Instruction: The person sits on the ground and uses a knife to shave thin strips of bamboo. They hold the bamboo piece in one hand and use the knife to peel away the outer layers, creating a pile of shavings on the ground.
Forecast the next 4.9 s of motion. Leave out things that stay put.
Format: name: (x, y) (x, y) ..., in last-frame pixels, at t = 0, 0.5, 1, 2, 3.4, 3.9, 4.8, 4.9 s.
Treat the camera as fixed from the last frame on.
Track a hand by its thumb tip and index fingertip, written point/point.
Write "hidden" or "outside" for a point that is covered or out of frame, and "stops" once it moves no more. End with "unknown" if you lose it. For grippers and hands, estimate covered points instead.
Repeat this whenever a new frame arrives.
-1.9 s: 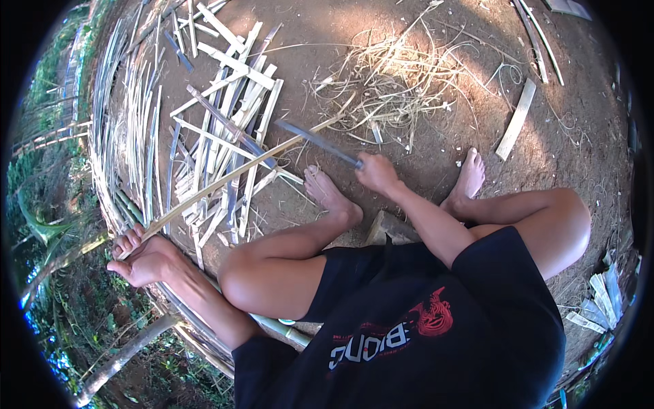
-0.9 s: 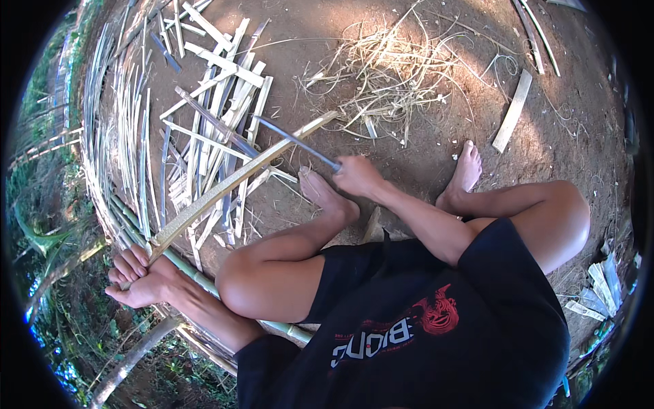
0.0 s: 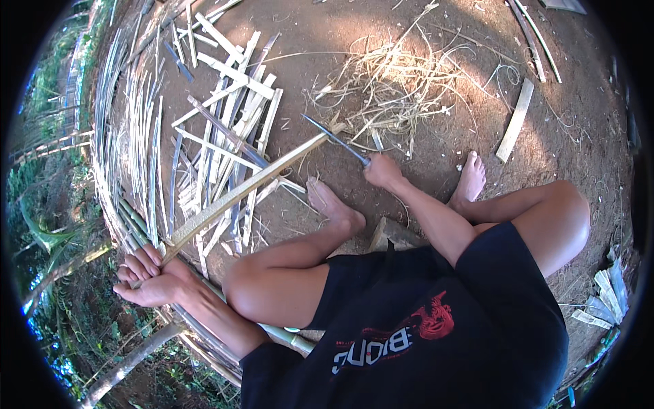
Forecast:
long bamboo strip: (245, 188) (244, 185) (250, 185) (215, 145) (240, 125) (212, 123) (238, 186) (235, 185)
long-bladed knife: (345, 146) (329, 150) (322, 153) (353, 142) (372, 131) (360, 146) (256, 204) (270, 173)
left hand: (112, 287)/(134, 279) (106, 276)/(132, 278) (113, 293)/(144, 303) unknown
right hand: (368, 168)/(369, 164) (351, 170)/(354, 168) (348, 176)/(349, 172) (333, 181)/(335, 177) (389, 167)/(396, 154) (368, 212)/(372, 206) (314, 211)/(317, 200) (323, 191)/(324, 182)

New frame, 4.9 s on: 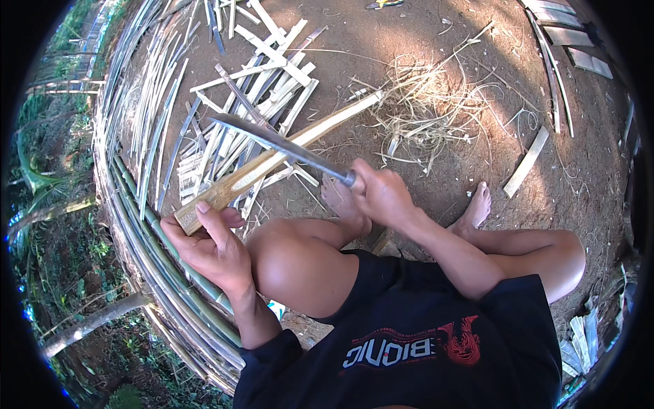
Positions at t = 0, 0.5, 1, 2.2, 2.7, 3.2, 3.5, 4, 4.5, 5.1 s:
long bamboo strip: (280, 153) (279, 156) (288, 149) (290, 140) (287, 140) (291, 133) (266, 143) (263, 135) (280, 158) (275, 155)
long-bladed knife: (305, 155) (340, 147) (296, 170) (389, 114) (365, 124) (409, 119) (414, 129) (347, 117) (331, 145) (367, 147)
left hand: (198, 203)/(185, 202) (198, 203)/(187, 201) (197, 204)/(186, 210) (183, 198)/(159, 207) (175, 195)/(154, 203) (174, 181)/(168, 179) (113, 207)/(129, 190) (144, 154)/(145, 140) (171, 196)/(161, 177) (156, 203)/(150, 181)
right hand: (354, 186)/(357, 178) (383, 182)/(383, 174) (363, 183)/(361, 176) (409, 136)/(410, 134) (398, 155)/(394, 148) (427, 142)/(429, 138) (416, 156)/(420, 154) (373, 171)/(379, 162) (367, 188)/(367, 186) (392, 176)/(393, 177)

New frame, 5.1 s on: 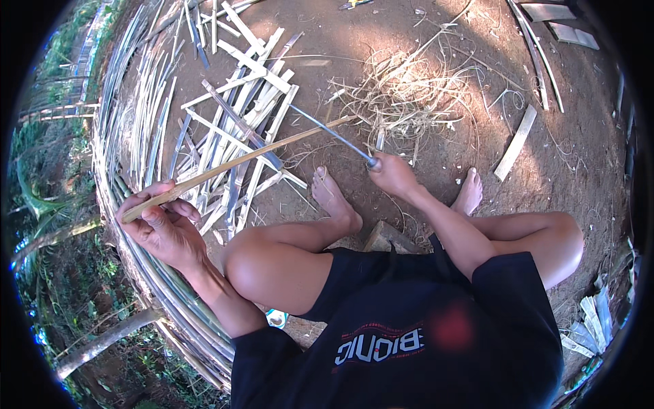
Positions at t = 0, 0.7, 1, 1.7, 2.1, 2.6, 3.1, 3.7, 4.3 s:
long bamboo strip: (242, 160) (241, 156) (243, 154) (236, 152) (235, 157) (241, 147) (240, 148) (224, 160) (251, 151)
long-bladed knife: (344, 141) (349, 137) (337, 143) (305, 140) (301, 144) (336, 142) (385, 138) (310, 148) (341, 141)
left hand: (144, 211)/(140, 194) (139, 214)/(135, 195) (139, 214)/(135, 195) (134, 200)/(138, 195) (137, 202)/(138, 199) (132, 199)/(137, 197) (130, 198)/(136, 195) (133, 209)/(122, 199) (140, 207)/(128, 200)
right hand: (372, 166)/(373, 167) (381, 164)/(380, 161) (368, 162)/(370, 159) (335, 175)/(337, 170) (339, 169)/(339, 166) (360, 165)/(362, 165) (398, 157)/(400, 158) (336, 175)/(342, 170) (364, 173)/(364, 172)

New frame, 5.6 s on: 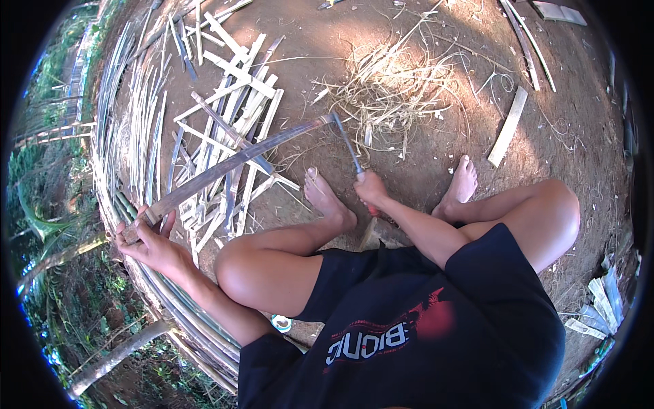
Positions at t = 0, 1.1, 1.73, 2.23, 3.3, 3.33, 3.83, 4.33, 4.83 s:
long bamboo strip: (227, 165) (243, 114) (252, 124) (254, 114) (269, 104) (270, 97) (263, 104) (255, 112) (256, 116)
long-bladed knife: (353, 155) (248, 150) (245, 166) (242, 163) (239, 150) (258, 124) (248, 151) (275, 127) (255, 152)
left hand: (137, 221)/(125, 224) (196, 167)/(187, 150) (208, 170)/(198, 168) (210, 164)/(201, 163) (218, 169)/(206, 162) (219, 168)/(206, 161) (214, 178)/(201, 168) (202, 185)/(193, 181) (208, 188)/(202, 183)
right hand: (357, 183)/(361, 182) (303, 191)/(311, 178) (311, 187)/(310, 177) (312, 177)/(310, 169) (309, 182)/(309, 169) (311, 175)/(313, 164) (314, 177)/(319, 170) (312, 177)/(318, 168) (310, 181)/(315, 173)

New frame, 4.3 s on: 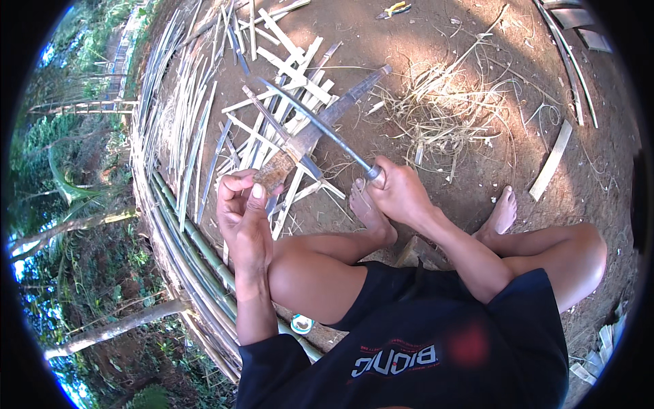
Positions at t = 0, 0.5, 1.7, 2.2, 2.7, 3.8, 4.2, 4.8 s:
long bamboo strip: (321, 123) (322, 126) (317, 120) (299, 144) (301, 142) (278, 162) (278, 162) (273, 172)
long-bladed knife: (335, 138) (313, 160) (340, 144) (302, 177) (304, 178) (383, 133) (407, 134) (347, 156)
left hand: (259, 188)/(249, 183) (265, 192)/(259, 186) (243, 179)/(236, 165) (219, 199)/(210, 185) (224, 200)/(220, 187) (173, 232)/(165, 224) (172, 232)/(167, 222) (170, 244)/(181, 233)
right hand: (366, 192)/(373, 184) (364, 197)/(370, 189) (381, 185)/(381, 176) (359, 212)/(356, 200) (365, 195)/(365, 188) (398, 163)/(399, 162) (417, 158)/(420, 160) (377, 185)/(377, 181)

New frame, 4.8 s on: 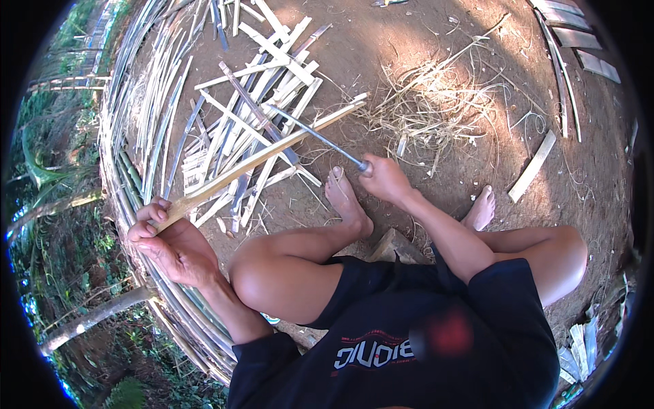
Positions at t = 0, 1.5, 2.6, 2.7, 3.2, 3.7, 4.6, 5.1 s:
long bamboo strip: (255, 160) (258, 153) (267, 157) (268, 150) (270, 147) (261, 135) (249, 137) (247, 141)
long-bladed knife: (329, 144) (366, 130) (316, 159) (353, 135) (365, 130) (381, 129) (348, 143) (378, 139)
left hand: (137, 246)/(150, 232) (134, 237)/(146, 226) (123, 236)/(150, 230) (123, 231)/(149, 225) (119, 227)/(143, 217) (115, 210)/(133, 189) (112, 195)/(135, 169) (113, 194)/(134, 183)
right hand: (359, 176)/(360, 172) (385, 155)/(387, 153) (360, 172)/(360, 169) (373, 160)/(373, 156) (384, 156)/(387, 152) (393, 157)/(395, 156) (375, 163)/(378, 158) (385, 162)/(388, 161)

